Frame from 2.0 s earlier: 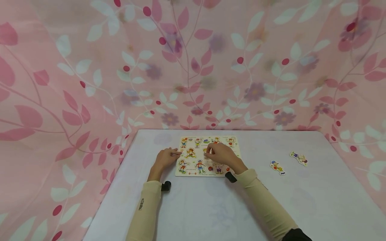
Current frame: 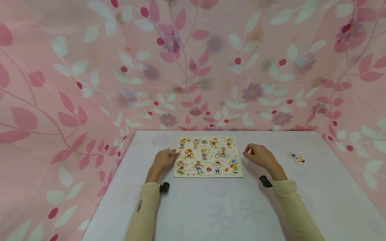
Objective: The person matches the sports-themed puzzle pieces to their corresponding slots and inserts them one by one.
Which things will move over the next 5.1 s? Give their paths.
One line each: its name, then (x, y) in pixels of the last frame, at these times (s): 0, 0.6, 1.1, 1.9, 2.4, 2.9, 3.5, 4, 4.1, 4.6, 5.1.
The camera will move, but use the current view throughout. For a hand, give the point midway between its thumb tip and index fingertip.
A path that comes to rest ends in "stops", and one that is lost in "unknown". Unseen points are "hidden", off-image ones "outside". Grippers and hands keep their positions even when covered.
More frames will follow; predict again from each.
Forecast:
puzzle piece of child in white top and purple shorts: (296, 158) (296, 158) (296, 158) (296, 158) (296, 158) (294, 157) (293, 158) (289, 155) (288, 155) (278, 152) (267, 151)
right hand: (245, 154) (265, 151) (284, 151) (296, 158) (300, 160) (296, 159) (297, 160) (292, 157) (291, 156) (280, 153) (269, 152)

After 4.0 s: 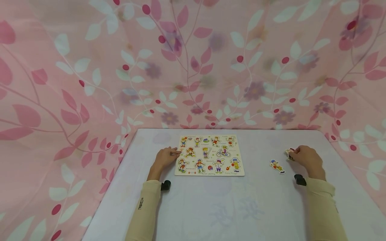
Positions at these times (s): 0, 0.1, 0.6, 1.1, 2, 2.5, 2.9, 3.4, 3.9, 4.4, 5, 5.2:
puzzle piece of child in white top and purple shorts: (291, 155) (289, 154) (279, 151) (269, 150) (248, 153) (238, 155) (228, 158) (221, 162) (219, 165) stops
right hand: (294, 157) (292, 155) (282, 153) (270, 152) (249, 154) (238, 156) (229, 159) (221, 164) (219, 166) stops

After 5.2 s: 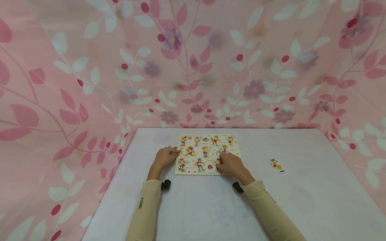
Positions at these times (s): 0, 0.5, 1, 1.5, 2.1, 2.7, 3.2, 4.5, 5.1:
right hand: (219, 166) (221, 160) (227, 158) (234, 158) (247, 155) (259, 155) (270, 157) (278, 166) (277, 166)

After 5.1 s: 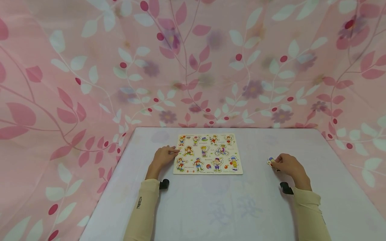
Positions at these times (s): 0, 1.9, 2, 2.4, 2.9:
puzzle piece of child in blue cap and yellow outfit: (274, 164) (245, 161) (243, 161) (236, 162) (234, 163)
right hand: (275, 166) (244, 162) (243, 162) (237, 163) (235, 163)

